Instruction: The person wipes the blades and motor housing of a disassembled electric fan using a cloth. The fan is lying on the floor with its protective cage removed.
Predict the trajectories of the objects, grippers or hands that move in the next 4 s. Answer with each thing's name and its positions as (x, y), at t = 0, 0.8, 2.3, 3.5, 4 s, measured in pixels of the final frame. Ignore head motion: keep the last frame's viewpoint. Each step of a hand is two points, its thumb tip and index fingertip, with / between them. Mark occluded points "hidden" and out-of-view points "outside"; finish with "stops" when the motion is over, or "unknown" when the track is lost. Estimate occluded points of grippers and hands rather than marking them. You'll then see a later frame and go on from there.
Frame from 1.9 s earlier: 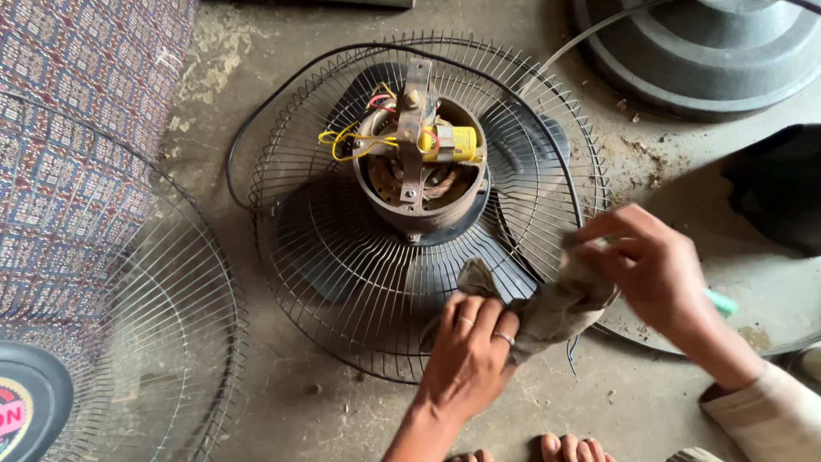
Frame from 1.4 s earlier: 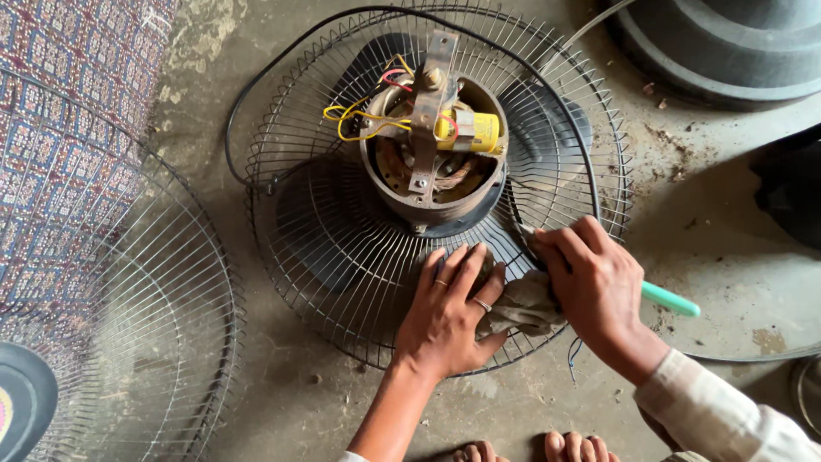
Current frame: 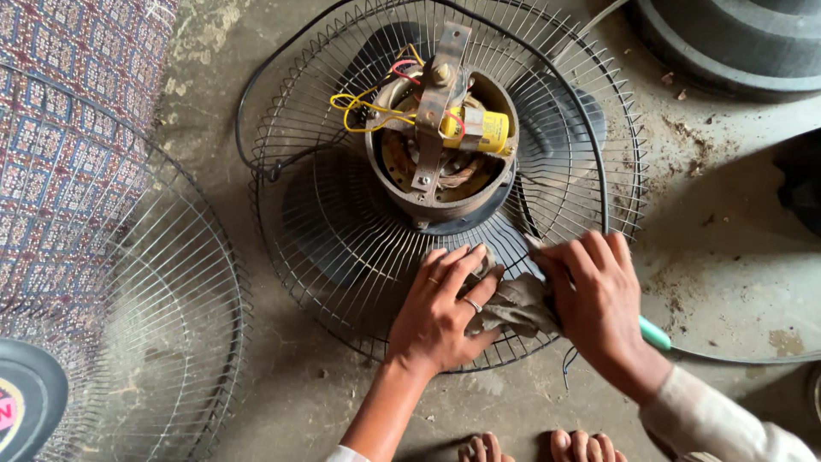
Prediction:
mint green handled brush: (653, 334) (660, 351) (667, 361) (652, 338) (660, 350)
right hand: (550, 263)/(546, 256) (552, 292)/(548, 274) (563, 296)/(561, 284) (540, 286)/(537, 267) (547, 294)/(541, 276)

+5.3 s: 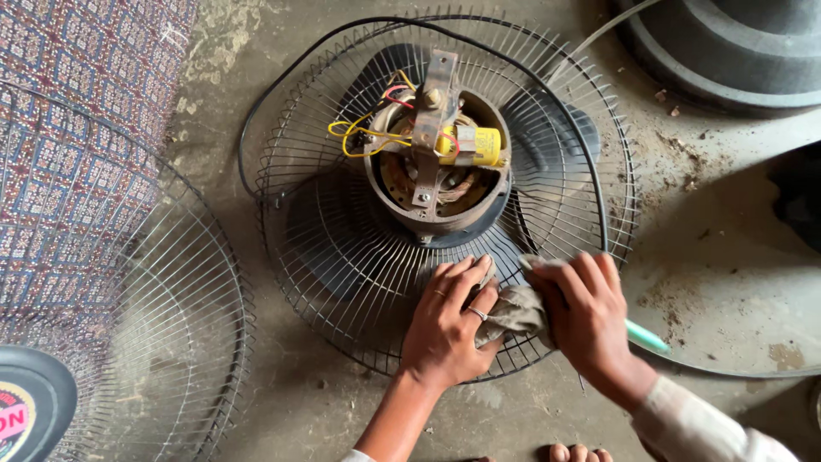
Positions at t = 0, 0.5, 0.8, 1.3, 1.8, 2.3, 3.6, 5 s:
grey cleaning cloth: (516, 311) (536, 344) (506, 328) (518, 317) (515, 313) (513, 306) (514, 320) (509, 330)
mint green handled brush: (644, 336) (670, 327) (650, 333) (659, 314) (649, 326) (638, 295) (641, 313) (650, 348)
left hand: (497, 324)/(492, 283) (501, 365)/(497, 334) (477, 350)/(466, 295) (490, 343)/(474, 290) (493, 337)/(470, 293) (493, 330)/(471, 294) (495, 353)/(473, 264) (492, 341)/(471, 261)
right hand: (539, 280)/(538, 268) (558, 287)/(557, 276) (538, 284)/(540, 274) (546, 273)/(547, 264) (552, 284)/(549, 271) (530, 259)/(529, 248) (531, 268)/(533, 257) (547, 313)/(543, 295)

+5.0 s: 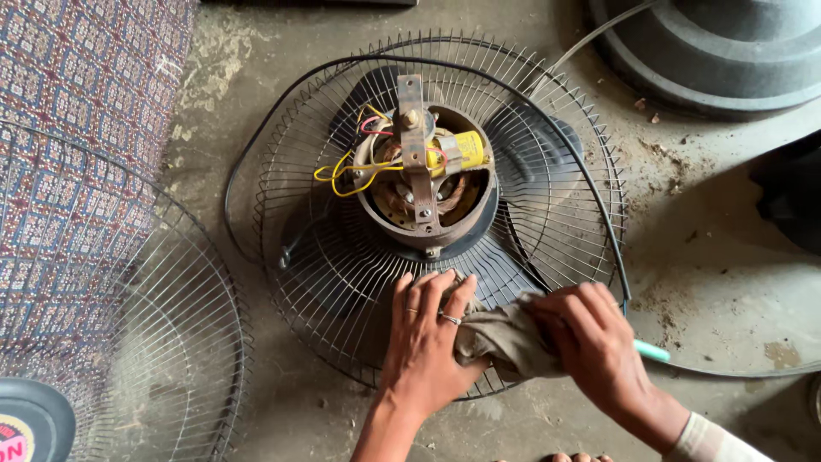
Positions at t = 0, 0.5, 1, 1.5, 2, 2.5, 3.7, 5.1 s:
grey cleaning cloth: (509, 338) (536, 327) (536, 330) (537, 330) (541, 328) (467, 322) (511, 317) (501, 313)
mint green handled brush: (650, 350) (643, 357) hidden hidden hidden hidden (658, 335) (617, 282)
left hand: (493, 350)/(468, 271) (535, 256)/(518, 249) (528, 242)/(528, 244) (531, 238)/(525, 237) (504, 249)/(514, 233) (607, 263)/(602, 258) (462, 292)/(437, 243) (464, 300)/(438, 250)
right hand: (547, 319)/(542, 301) (559, 284)/(566, 273) (563, 268)/(574, 258) (562, 268)/(574, 256) (561, 270)/(571, 257) (565, 277)/(574, 257) (554, 286)/(546, 267) (514, 266)/(501, 236)

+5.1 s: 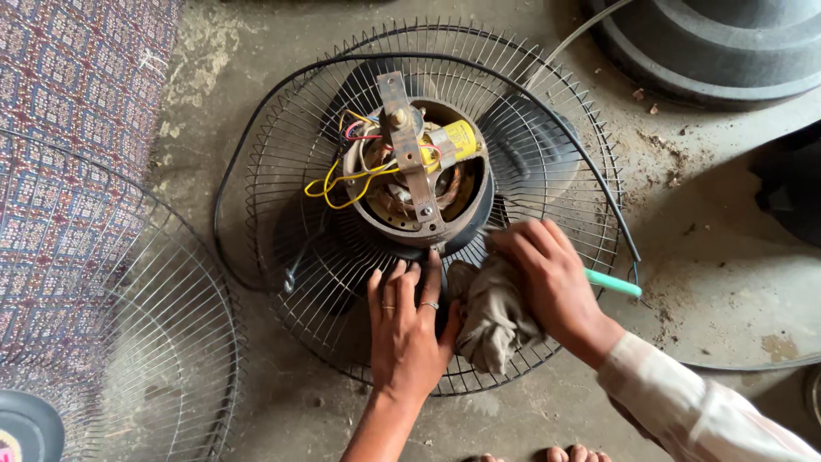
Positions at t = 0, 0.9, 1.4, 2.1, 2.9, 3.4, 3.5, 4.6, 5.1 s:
grey cleaning cloth: (495, 314) (523, 312) (558, 250) (555, 296) (535, 310) (544, 315) (536, 309) (535, 325) (546, 342)
mint green handled brush: (612, 282) (681, 317) (693, 253) (689, 322) (631, 222) (656, 252) (638, 235) (641, 277) (669, 332)
fan head with motor, blades and rear cage: (418, 185) (420, 182) (411, 183) (422, 183) (417, 183) (419, 185) (413, 184) (421, 186) (436, 185)
left hand: (457, 302)/(431, 251) (462, 299)/(431, 248) (477, 307)/(458, 254) (459, 306)/(457, 268) (462, 306)/(459, 267) (461, 308)/(459, 269) (460, 308)/(458, 270) (449, 306)/(458, 269) (451, 308)/(466, 271)
right hand: (508, 267)/(495, 237) (581, 274)/(571, 255) (596, 231)/(587, 210) (595, 284)/(581, 265) (527, 231)/(516, 214) (547, 238)/(539, 223) (536, 237)/(527, 222) (531, 253)/(528, 240) (560, 293)/(556, 277)

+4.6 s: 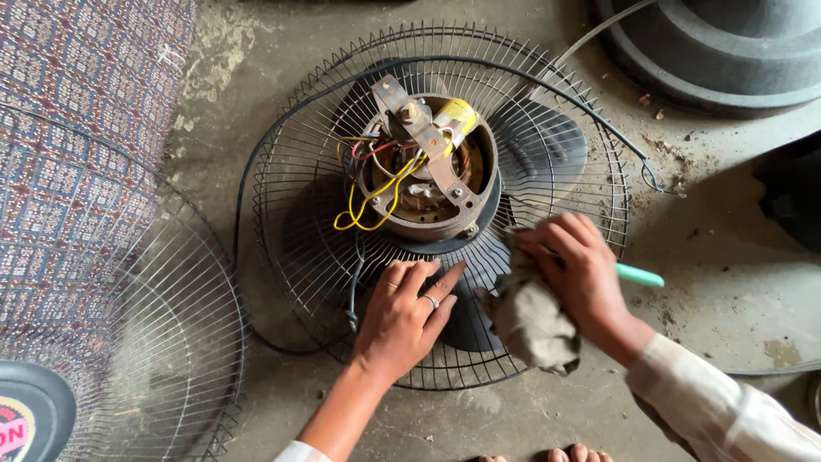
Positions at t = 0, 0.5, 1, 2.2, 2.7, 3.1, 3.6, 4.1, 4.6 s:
grey cleaning cloth: (534, 321) (544, 336) (555, 320) (551, 318) (557, 333) (533, 315) (543, 320) (507, 307) (512, 268)
mint green handled brush: (638, 275) (664, 327) (668, 319) (678, 288) (676, 325) (618, 262) (682, 328) (673, 268) (666, 215)
left hand: (450, 300)/(460, 264) (452, 302)/(467, 266) (459, 298)/(466, 260) (467, 297)/(475, 259) (460, 302)/(472, 265) (474, 299)/(473, 257) (509, 343)/(505, 311) (489, 373)/(457, 333) (460, 319)/(465, 293)
right hand: (532, 250)/(529, 237) (559, 289)/(556, 273) (576, 288)/(564, 259) (560, 263)/(552, 247) (579, 288)/(571, 270) (509, 235)/(506, 224) (581, 227)/(584, 220) (600, 241)/(610, 228) (559, 207)/(550, 193)

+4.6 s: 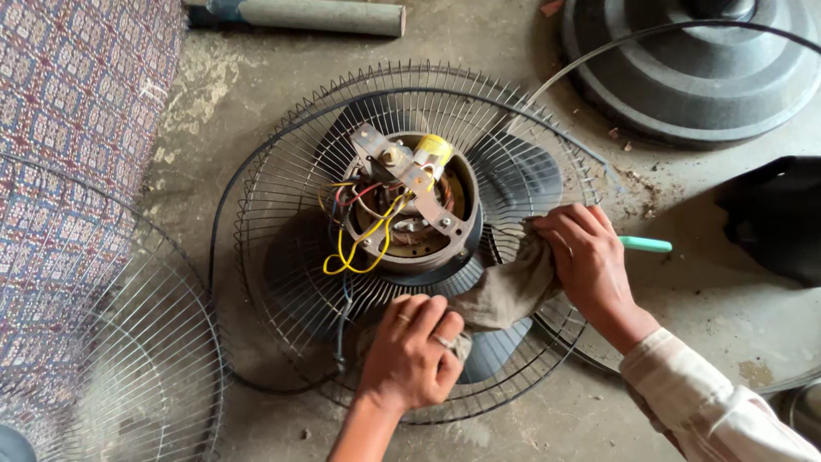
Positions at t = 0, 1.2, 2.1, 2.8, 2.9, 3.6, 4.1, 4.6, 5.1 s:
grey cleaning cloth: (500, 295) (495, 300) (494, 310) (496, 327) (494, 325) (524, 304) (543, 306) (543, 297) (541, 288)
mint green handled brush: (644, 244) (636, 255) (623, 362) (644, 277) (640, 256) (686, 294) hidden hidden hidden
fan head with motor, blades and rear cage: (412, 213) (416, 212) (417, 212) (422, 212) (422, 213) (426, 207) stops
left hand: (449, 348)/(455, 321) (443, 347)/(447, 328) (457, 343)/(457, 322) (434, 345)/(423, 320) (445, 344)/(431, 322) (492, 337)/(472, 301) (533, 319)/(510, 285) (531, 319)/(506, 282) (534, 309)/(512, 275)
right hand: (544, 235)/(535, 222) (546, 245)/(539, 234) (528, 338)/(524, 324) (545, 263)/(535, 247) (533, 261)/(522, 246) (532, 231)/(534, 224) (524, 204)/(518, 194) (522, 201)/(516, 189) (517, 192)/(508, 178)

